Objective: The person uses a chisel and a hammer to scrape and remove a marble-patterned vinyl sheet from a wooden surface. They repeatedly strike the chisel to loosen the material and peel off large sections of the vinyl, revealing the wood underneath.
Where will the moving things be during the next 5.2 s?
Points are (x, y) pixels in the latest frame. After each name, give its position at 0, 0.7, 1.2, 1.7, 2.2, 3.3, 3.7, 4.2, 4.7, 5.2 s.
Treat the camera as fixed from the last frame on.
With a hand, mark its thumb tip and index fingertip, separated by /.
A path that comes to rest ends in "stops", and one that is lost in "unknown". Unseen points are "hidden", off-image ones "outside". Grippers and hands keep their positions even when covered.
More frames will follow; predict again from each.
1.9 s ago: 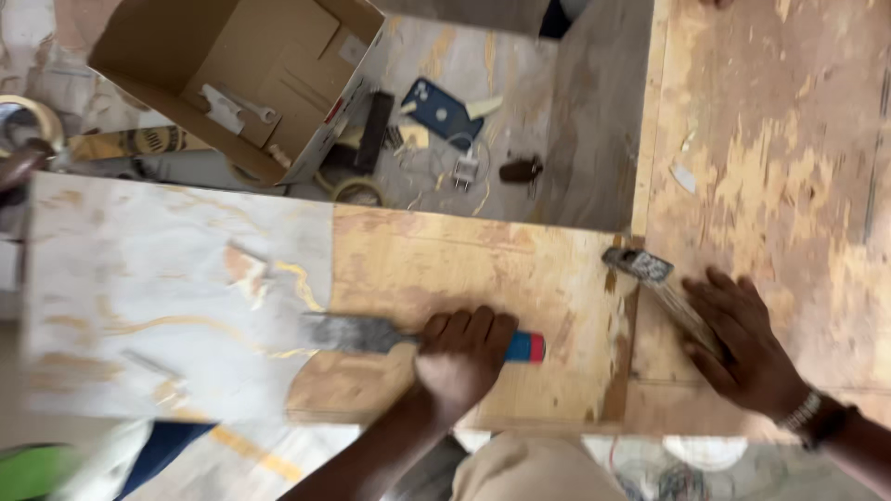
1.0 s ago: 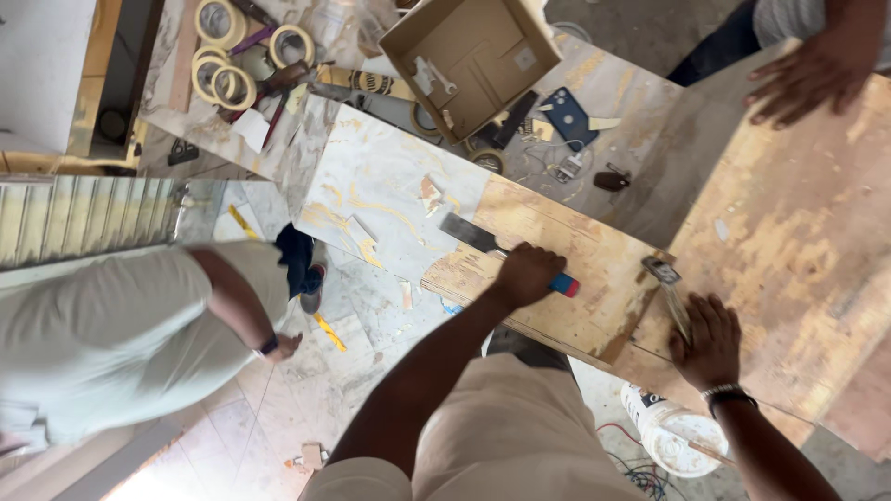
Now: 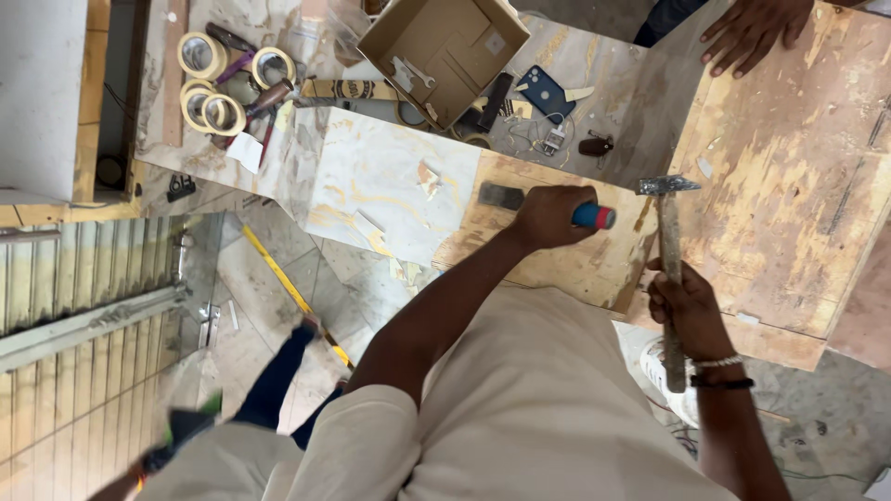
chisel with blue and red handle: (546, 206) (527, 210) (526, 211) (525, 213) (524, 215) (524, 216) (515, 218) (512, 219) (514, 220) (495, 210)
hammer with wooden handle: (671, 276) (689, 302) (620, 315) (655, 334) (715, 336) (625, 327) (668, 346) (598, 335) (622, 347) (642, 333)
left hand: (594, 229)/(588, 207) (575, 223)/(569, 203) (570, 227)/(563, 210) (565, 226)/(562, 211) (562, 228)/(559, 216) (559, 230)/(555, 214) (548, 231)/(546, 216) (545, 236)/(542, 218) (546, 237)/(542, 221) (542, 228)/(536, 210)
right hand: (659, 272)/(646, 265) (661, 307)/(650, 294) (627, 310)/(628, 299) (664, 308)/(646, 307) (696, 308)/(683, 310) (663, 306)/(650, 299) (668, 316)/(658, 308) (638, 305)/(633, 315) (619, 313)/(610, 315) (639, 295)/(624, 299)

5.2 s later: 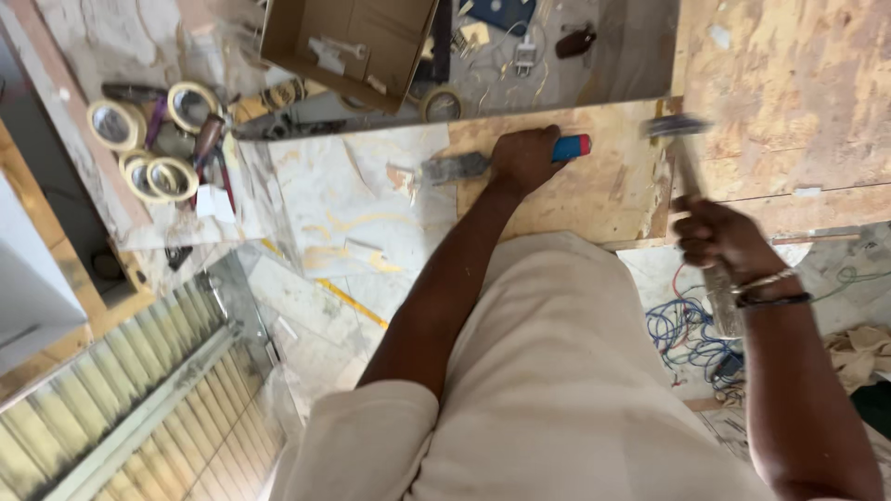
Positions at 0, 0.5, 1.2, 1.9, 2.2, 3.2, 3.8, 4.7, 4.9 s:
chisel with blue and red handle: (507, 159) (534, 149) (544, 126) (544, 117) (540, 121) (536, 122) (529, 115) (522, 95) (523, 94)
hammer with wooden handle: (700, 223) (731, 237) (742, 202) (712, 189) (815, 213) (816, 208) (797, 204) (782, 197) (763, 180)
left hand: (566, 161)/(553, 142) (588, 165)/(583, 143) (600, 130)/(592, 109) (593, 120)/(586, 102) (589, 122)/(581, 106) (578, 128)/(571, 114) (570, 112)/(563, 100) (562, 90)/(550, 80) (562, 89)/(550, 78)
right hand: (699, 201)/(683, 211) (738, 218)/(719, 223) (742, 186)/(726, 199) (742, 168)/(736, 176) (837, 153)/(820, 165) (853, 155)/(847, 182) (822, 149)/(816, 162) (757, 131)/(743, 139) (746, 135)/(733, 139)

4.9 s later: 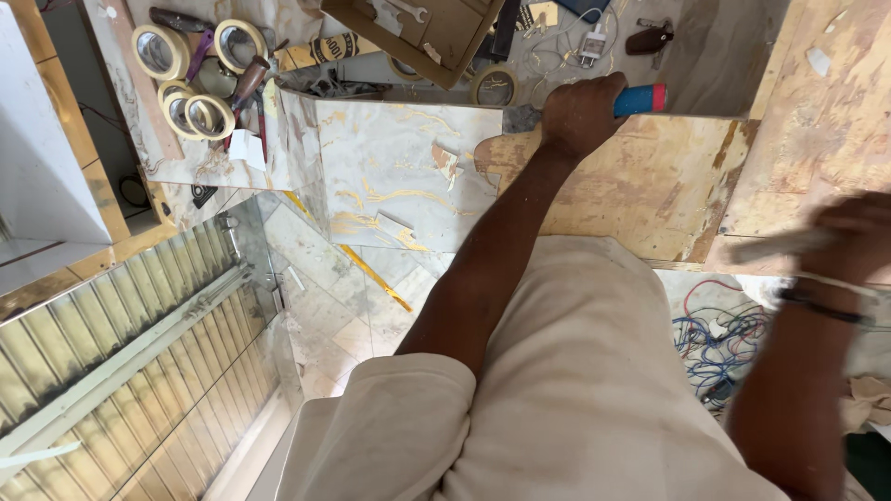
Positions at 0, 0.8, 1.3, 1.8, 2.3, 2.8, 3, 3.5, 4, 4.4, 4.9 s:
chisel with blue and red handle: (582, 109) (473, 130) (578, 233) (597, 233) (603, 197) (598, 196) (596, 195) (591, 191) (586, 191) (585, 191) (482, 267)
hammer with wooden handle: (828, 238) (745, 198) (814, 221) (839, 311) (730, 305) (732, 291) (841, 275) (888, 283) outside outside outside
left hand: (625, 109)/(614, 96) (540, 103)/(531, 90) (632, 261)/(635, 245) (649, 254)/(645, 240) (660, 211)/(656, 194) (652, 205)/(646, 190) (650, 203)/(643, 187) (641, 200)/(636, 183) (637, 197)/(629, 184) (632, 197)/(627, 184) (539, 266)/(532, 250)
right hand: (820, 187)/(804, 189) (768, 175)/(749, 183) (816, 208)/(794, 215) (845, 297)/(811, 292) (757, 294)/(739, 293) (770, 286)/(754, 283) (839, 268)/(816, 271) outside outside/(884, 268) outside/(872, 267) outside/(879, 253)

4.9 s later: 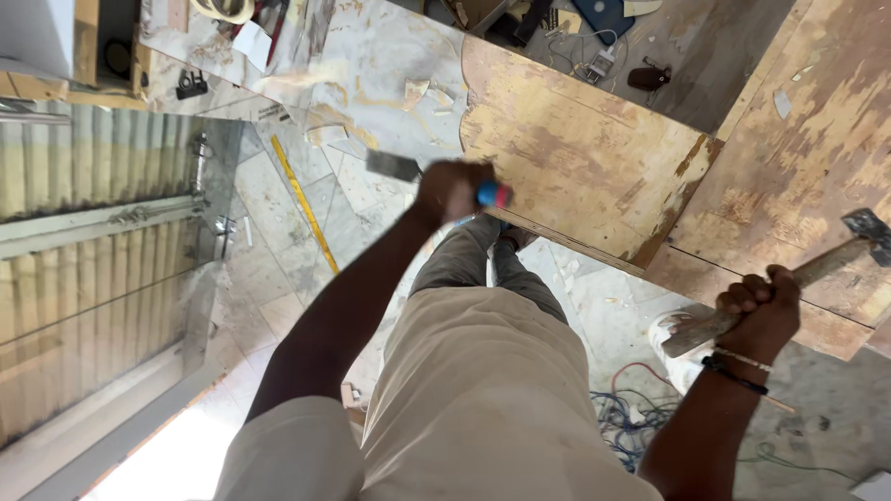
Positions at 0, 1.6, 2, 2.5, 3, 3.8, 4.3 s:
chisel with blue and red handle: (439, 180) (540, 152) (540, 149) (533, 149) (529, 159) (528, 159) (519, 163)
hammer with wooden handle: (782, 289) (704, 271) (657, 263) (667, 264) (664, 277) (642, 263) (612, 281)
left hand: (490, 198)/(489, 179) (587, 162)/(585, 145) (588, 160)/(586, 147) (576, 165)/(576, 149) (569, 169)/(570, 155) (567, 172)/(569, 157) (528, 207)/(519, 143)
right hand: (782, 273)/(767, 273) (719, 270)/(703, 268) (670, 258)/(653, 251) (677, 259)/(656, 252) (676, 265)/(661, 257) (641, 261)/(629, 259) (648, 271)/(641, 279)

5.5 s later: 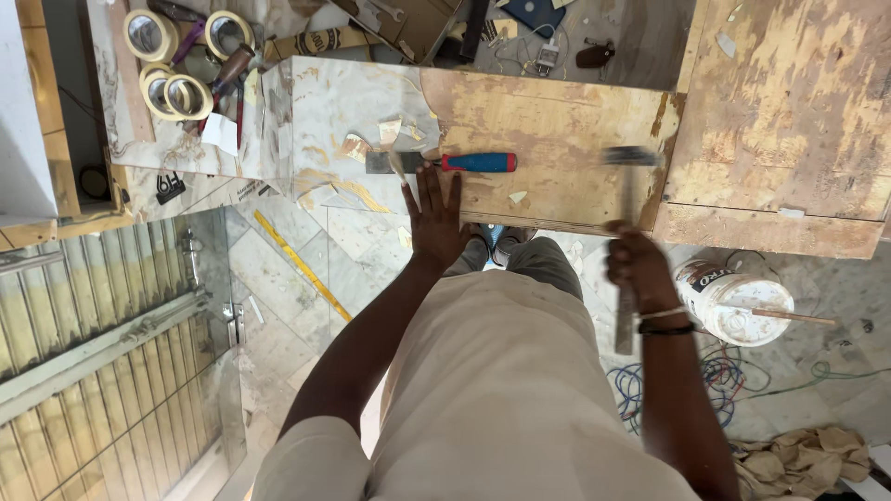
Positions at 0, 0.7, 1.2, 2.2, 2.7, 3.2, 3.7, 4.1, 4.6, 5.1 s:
chisel with blue and red handle: (441, 163) (427, 175) (500, 215) (549, 175) (507, 192) (471, 193) (446, 222) (773, 103) outside (508, 174)
hammer with wooden handle: (626, 244) (629, 170) (593, 191) stops
left hand: (471, 226)/(455, 172) (448, 186)/(450, 159) (509, 231)/(513, 196) (478, 238)/(463, 210) (392, 221)/(376, 219) (362, 188)/(324, 153) (353, 216)/(304, 197) (392, 212)/(342, 176) (398, 213)/(341, 174) (395, 212)/(359, 181)
right hand: (625, 231)/(611, 230) (625, 182)/(646, 162) (522, 215)/(528, 205) (605, 173)/(591, 178) (558, 189)/(548, 189) (519, 193)/(514, 191) (491, 233)/(488, 219) (785, 160)/(758, 159) (834, 188)/(815, 176) (528, 231)/(526, 207)

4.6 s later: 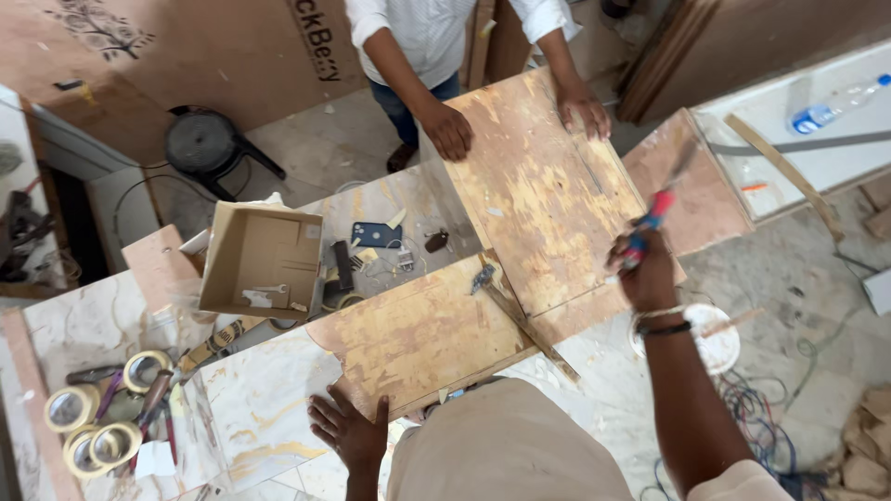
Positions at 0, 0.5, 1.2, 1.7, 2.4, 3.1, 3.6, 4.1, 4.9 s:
chisel with blue and red handle: (661, 203) (447, 321) (446, 357) (434, 347) (415, 396) (423, 384) (395, 392) (395, 391) (409, 414)
left hand: (385, 398)/(327, 388) (382, 398)/(344, 386) (391, 397)/(361, 376) (423, 410)/(397, 386) (425, 382)/(438, 377) (417, 376)/(432, 371) (416, 366)/(434, 365) (409, 369)/(420, 360) (407, 394)/(419, 395)
right hand: (649, 229)/(635, 228) (483, 354)/(474, 338) (472, 367)/(483, 368) (463, 363)/(470, 360) (455, 404)/(433, 390) (445, 363)/(430, 351) (399, 389)/(376, 353) (419, 362)/(402, 335) (414, 401)/(404, 386)

